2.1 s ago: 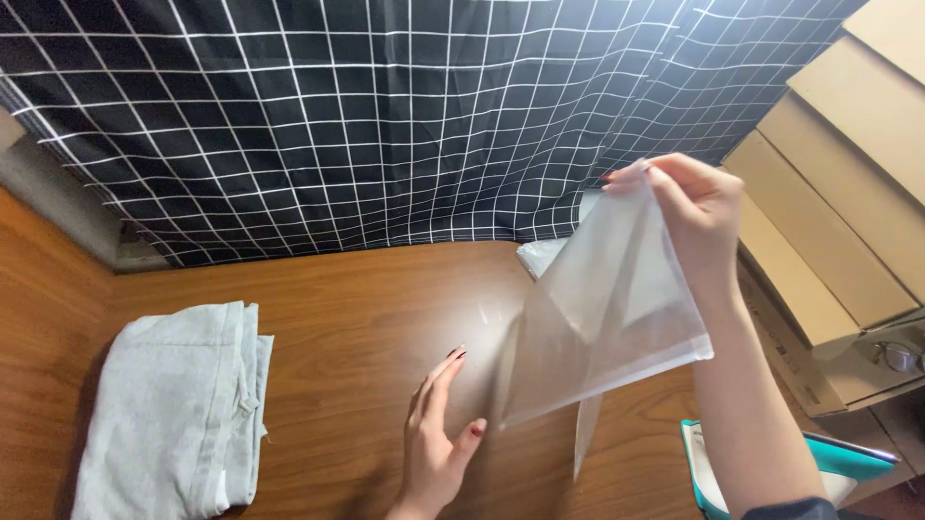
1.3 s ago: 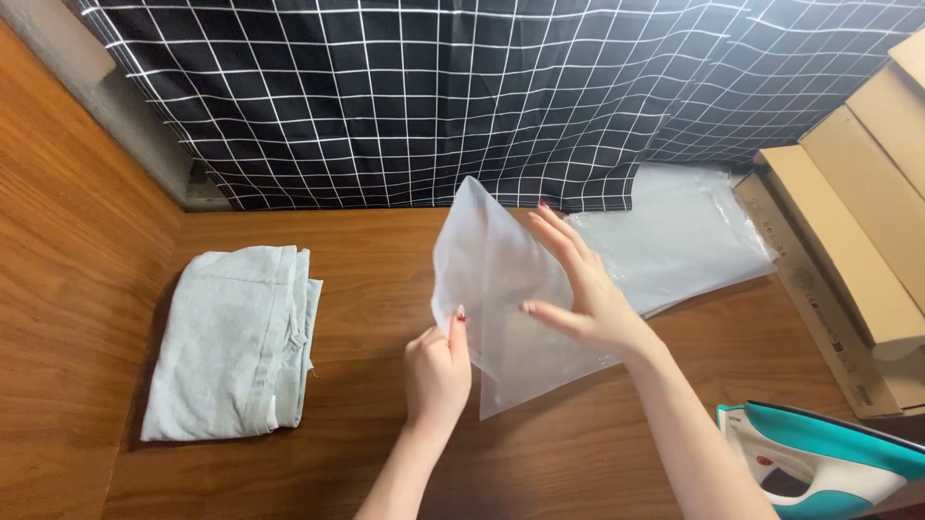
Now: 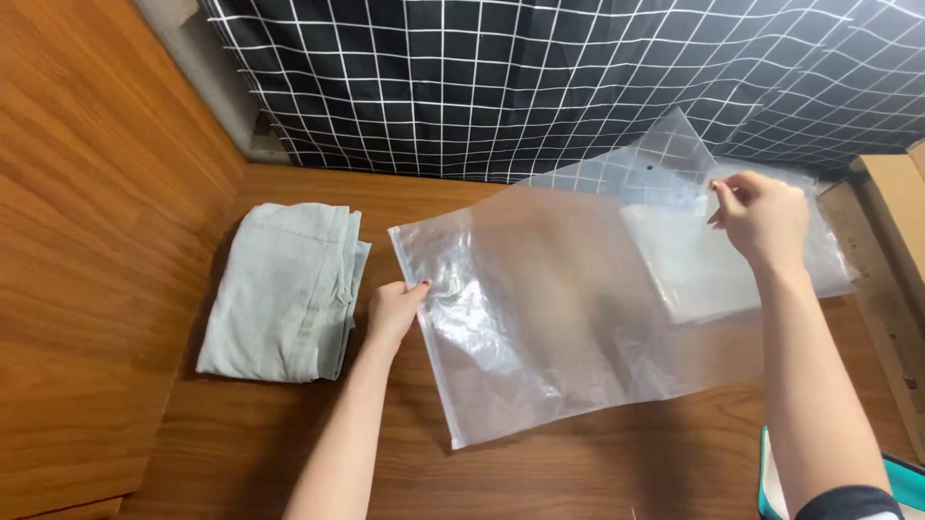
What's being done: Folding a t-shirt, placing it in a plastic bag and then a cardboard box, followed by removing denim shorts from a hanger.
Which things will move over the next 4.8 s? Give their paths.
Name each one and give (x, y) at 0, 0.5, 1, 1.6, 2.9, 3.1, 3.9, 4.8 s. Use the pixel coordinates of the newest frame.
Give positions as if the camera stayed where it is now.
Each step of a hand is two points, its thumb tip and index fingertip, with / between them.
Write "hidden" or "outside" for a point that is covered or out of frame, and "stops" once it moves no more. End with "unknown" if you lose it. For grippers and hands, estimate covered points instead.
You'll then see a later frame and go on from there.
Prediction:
clear plastic zip bag: (581, 289) (559, 307) (563, 315) (569, 328) (566, 336) (567, 335) (566, 330) (578, 326)
left hand: (427, 284)/(408, 308) (435, 350)/(428, 347) (466, 411)/(470, 419) (484, 409)/(484, 447) (470, 432)/(472, 434) (470, 427)/(469, 432) (464, 425)/(455, 412) (486, 395)/(479, 352)
right hand: (718, 188)/(713, 192) (529, 345)/(540, 304) (520, 363)/(532, 331) (512, 448)/(512, 494) (488, 432)/(486, 428) (488, 432)/(486, 428) (473, 436)/(481, 431) (488, 359)/(505, 371)

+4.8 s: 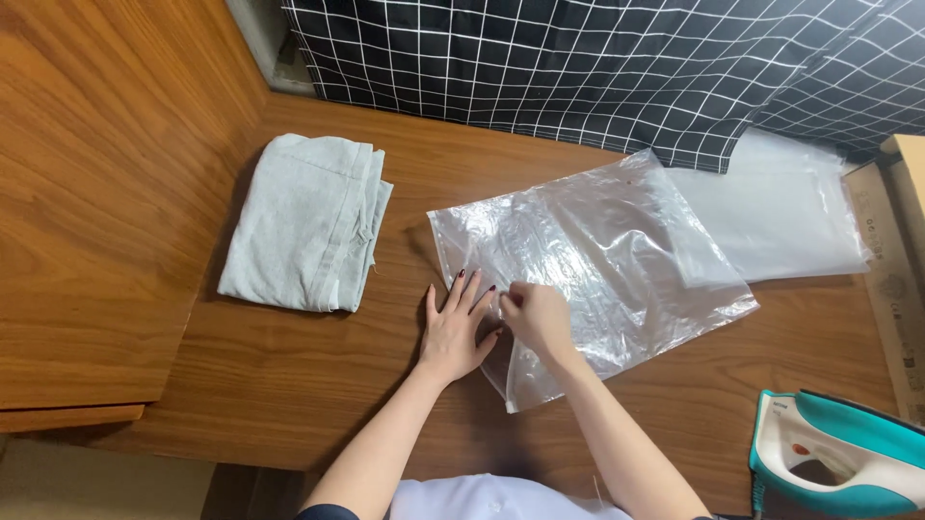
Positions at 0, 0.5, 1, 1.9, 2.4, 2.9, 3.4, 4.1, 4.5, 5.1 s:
clear plastic zip bag: (593, 274) (592, 257) (590, 252) (590, 252) (593, 250) (596, 248) stops
folded light gray t-shirt: (306, 222) (306, 222) (303, 223) (352, 309) (355, 314) (358, 313) (421, 316) (425, 305) (422, 296) (430, 293)
left hand: (495, 335)/(492, 293) (487, 324)/(478, 286) (326, 327)/(325, 273) (441, 330)/(447, 310) (416, 342)/(436, 313) (428, 334)/(434, 322) (481, 276)/(471, 268) (476, 241)/(472, 237) (479, 264)/(465, 231) (466, 320)/(475, 295)
right hand: (500, 301)/(515, 314) (551, 276)/(560, 306) (525, 267)/(534, 291) (520, 275)/(528, 296) (515, 277)/(528, 297) (515, 279)/(528, 297) (515, 279)/(525, 297) (511, 290)/(520, 305) (508, 292)/(516, 303) (517, 339)/(528, 347)

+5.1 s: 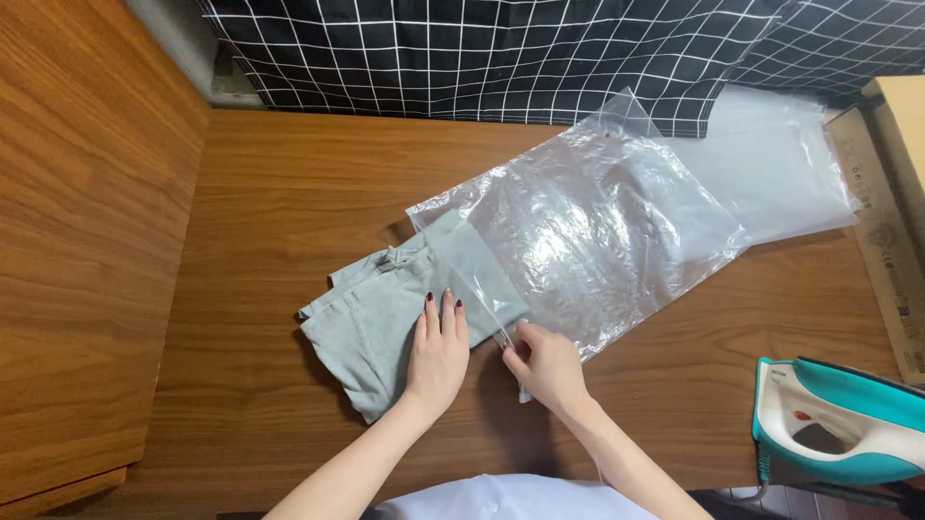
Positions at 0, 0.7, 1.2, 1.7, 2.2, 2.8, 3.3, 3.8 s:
clear plastic zip bag: (581, 238) (603, 248) (599, 249) (608, 246) (605, 245) (613, 241) (608, 250) (598, 256)
folded light gray t-shirt: (412, 311) (458, 278) (459, 283) (483, 269) (514, 256) (528, 263) (557, 265) (592, 255)
left hand: (453, 334)/(459, 307) (508, 340)/(506, 299) (422, 378)/(446, 334) (459, 329)/(495, 307) (530, 299)/(554, 285) (481, 298)/(459, 267) (523, 290)/(517, 286) (498, 286)/(510, 276)
right hand: (508, 348)/(520, 355) (521, 350)/(530, 358) (514, 357)/(525, 362) (515, 348)/(527, 357) (512, 344)/(526, 355) (526, 349)/(532, 358) (518, 353)/(522, 356) (523, 352)/(538, 366)

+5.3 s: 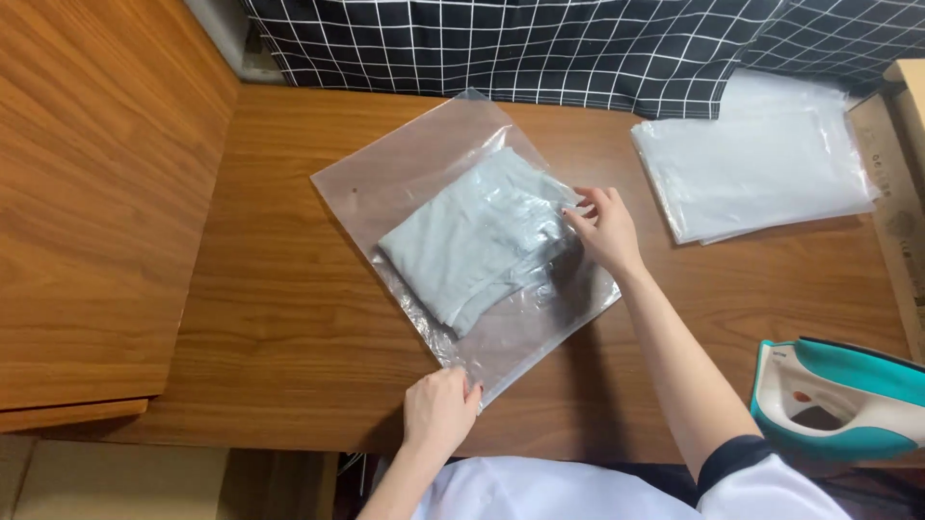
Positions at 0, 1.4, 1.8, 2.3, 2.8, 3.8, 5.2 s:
clear plastic zip bag: (465, 243) (479, 237) (484, 233) (486, 225) (489, 227) (468, 239) (468, 237)
folded light gray t-shirt: (474, 238) (479, 239) (485, 237) (481, 240) (441, 200) (420, 165) (420, 165)
left hand: (478, 388)/(460, 400) (525, 349)/(514, 346) (529, 329)/(523, 339) (533, 320)/(520, 341) (532, 330)/(516, 349) (497, 350)/(487, 304) (543, 296)/(540, 283)
right hand: (568, 212)/(575, 198) (573, 331)/(558, 310) (536, 320)/(552, 275) (521, 295)/(519, 252) (445, 263)/(467, 198) (590, 330)/(596, 300) (627, 285)/(641, 280)

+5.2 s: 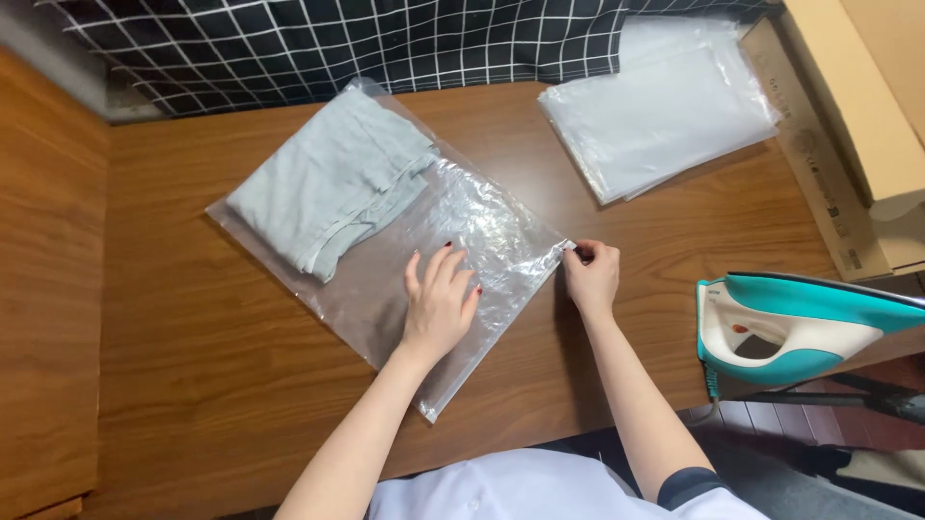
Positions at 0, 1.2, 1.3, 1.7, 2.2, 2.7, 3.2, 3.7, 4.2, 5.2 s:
clear plastic zip bag: (393, 243) (391, 226) (392, 225) (395, 224) (395, 222) (395, 222) (396, 224) (404, 213) (423, 192) (429, 209)
left hand: (477, 289)/(472, 275) (571, 231)/(568, 235) (571, 230)/(569, 235) (570, 231)/(568, 236) (572, 231)/(568, 234) (571, 236)/(567, 237) (573, 244)/(568, 248) (585, 204)/(581, 205) (570, 110)/(559, 117) (501, 340)/(497, 292)
right hand: (563, 255)/(576, 247) (573, 240)/(571, 238) (575, 240)/(572, 238) (576, 241)/(572, 239) (574, 238)/(571, 237) (573, 243)/(568, 243) (573, 249)/(568, 252) (549, 264)/(547, 265) (530, 331)/(535, 340) (550, 249)/(571, 270)

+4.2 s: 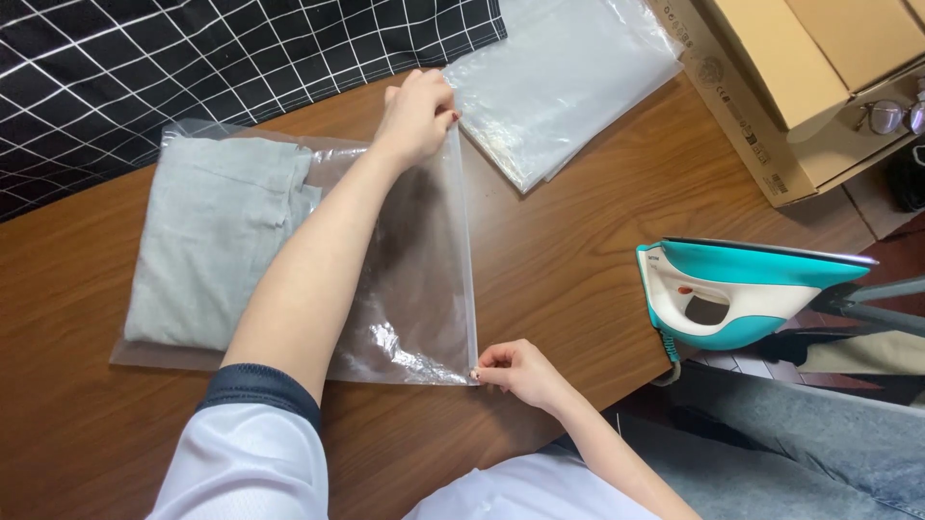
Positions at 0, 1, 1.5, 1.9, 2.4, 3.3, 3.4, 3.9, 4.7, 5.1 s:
clear plastic zip bag: (311, 257) (324, 274) (378, 303) (348, 354) (322, 325) (324, 301) (319, 306) (328, 323) (338, 324) (341, 319)
folded light gray t-shirt: (220, 241) (210, 260) (266, 294) (316, 331) (345, 292) (336, 292) (334, 297) (342, 319) (356, 317) (358, 312)
left hand: (456, 112)/(445, 124) (446, 388)/(427, 343) (466, 391)/(468, 355) (401, 430)/(426, 389) (263, 420)/(306, 395) (294, 425)/(315, 441) (270, 436)/(289, 455) (211, 424)/(233, 448) (320, 319)/(286, 284) (321, 311)/(287, 274)
right hand: (473, 372)/(480, 382) (472, 278)/(499, 298) (529, 297)/(555, 321) (505, 290)/(486, 309) (434, 214)/(453, 176) (423, 198)/(444, 211) (428, 218)/(451, 233) (464, 289)/(482, 310) (315, 297)/(307, 251) (314, 291)/(311, 247)

